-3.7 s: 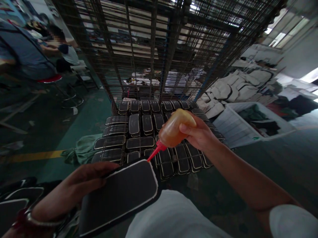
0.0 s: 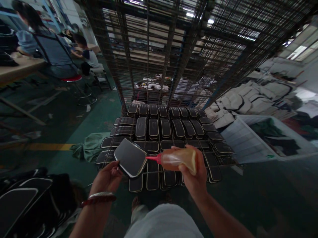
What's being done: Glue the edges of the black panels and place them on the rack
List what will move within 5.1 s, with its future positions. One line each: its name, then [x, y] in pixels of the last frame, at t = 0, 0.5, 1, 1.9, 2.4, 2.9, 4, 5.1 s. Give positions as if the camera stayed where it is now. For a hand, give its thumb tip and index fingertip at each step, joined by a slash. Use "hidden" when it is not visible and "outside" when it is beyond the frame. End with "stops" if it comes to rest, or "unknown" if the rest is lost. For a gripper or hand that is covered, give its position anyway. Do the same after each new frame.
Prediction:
amber glue bottle with red nozzle: [176, 159] [156, 171] [159, 173] [195, 152] [209, 136] [204, 138] [183, 160] [172, 172]
black panel with white edging: [131, 157] [133, 145] [137, 152] [144, 157] [142, 162] [140, 167] hidden [137, 160]
left hand: [121, 164]/[119, 156] [135, 153]/[132, 150] [145, 167]/[142, 163] [135, 163]/[141, 155] unknown
right hand: [178, 166]/[185, 148] [168, 162]/[158, 160] [171, 164]/[160, 158] [205, 146]/[192, 140] [217, 136]/[212, 123] [211, 136]/[209, 132] [189, 158]/[189, 153] [178, 169]/[178, 159]

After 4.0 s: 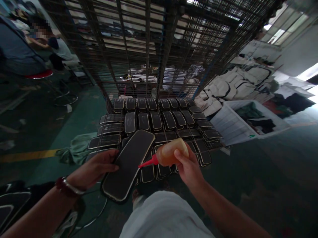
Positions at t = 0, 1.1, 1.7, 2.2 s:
amber glue bottle with red nozzle: [169, 153] [159, 166] [162, 138] [172, 140]
black panel with white edging: hidden [124, 158] [140, 159] [149, 161]
right hand: [175, 150]/[176, 144] [164, 162]/[166, 152] [165, 136]/[168, 130] [175, 136]/[174, 129]

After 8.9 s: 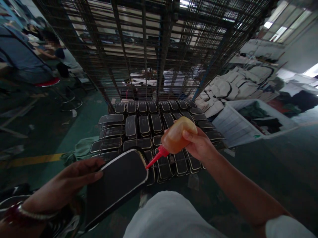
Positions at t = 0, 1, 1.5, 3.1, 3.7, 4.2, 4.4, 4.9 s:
amber glue bottle with red nozzle: [177, 136] [170, 137] [163, 149] [169, 147] [154, 158] [157, 158] [167, 156] [171, 151]
black panel with white edging: [116, 186] [126, 167] [124, 167] [124, 153] [129, 140] [136, 155] [140, 161] [133, 157]
left hand: [106, 178]/[106, 170] [123, 160]/[121, 154] [120, 156]/[120, 152] [114, 155]/[115, 145] [124, 149]/[123, 145] unknown
right hand: [183, 132]/[178, 125] [175, 134]/[175, 130] [168, 147]/[169, 136] [174, 150]/[179, 133] [162, 150]/[155, 150] [166, 150]/[156, 150] [171, 147]/[161, 147] [175, 144]/[166, 141]

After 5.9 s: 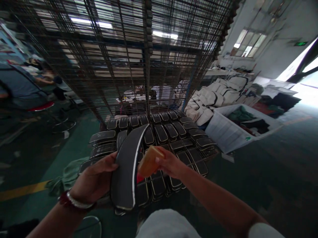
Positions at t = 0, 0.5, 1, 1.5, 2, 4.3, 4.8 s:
amber glue bottle with red nozzle: [150, 163] [148, 162] [148, 160] [150, 158] [156, 157] [150, 159] [146, 148]
black panel with white edging: [127, 167] [124, 168] [124, 167] [127, 165] [140, 163] hidden [85, 230]
left hand: [118, 166]/[127, 147] [117, 168]/[130, 148] [118, 163]/[129, 146] [122, 162]/[132, 145] [133, 164]/[140, 151] unknown
right hand: [155, 161]/[151, 150] [153, 173]/[145, 153] [155, 171]/[146, 152] [157, 168]/[149, 150] [161, 166]/[155, 147] [155, 156]/[156, 153] [147, 145]/[151, 141]

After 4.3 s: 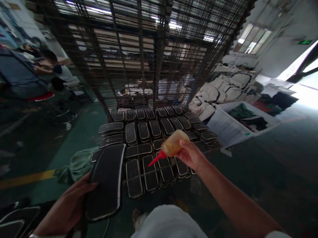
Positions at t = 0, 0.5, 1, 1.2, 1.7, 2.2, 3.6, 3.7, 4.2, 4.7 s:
amber glue bottle with red nozzle: [173, 144] [177, 132] [177, 137] [179, 136] [178, 141] [169, 155] [154, 170] [159, 156] [155, 144] [159, 145]
black panel with white edging: hidden [124, 199] [123, 195] [122, 193] [123, 190] [123, 194] [118, 179] [121, 180] [131, 182] [131, 180]
right hand: [180, 141]/[176, 139] [182, 128]/[178, 126] [182, 133]/[178, 131] [184, 132]/[182, 130] [184, 138]/[182, 136] [175, 154]/[173, 147] [163, 161]/[158, 158] [165, 151]/[160, 150] [158, 144]/[160, 138] [162, 152]/[164, 136]

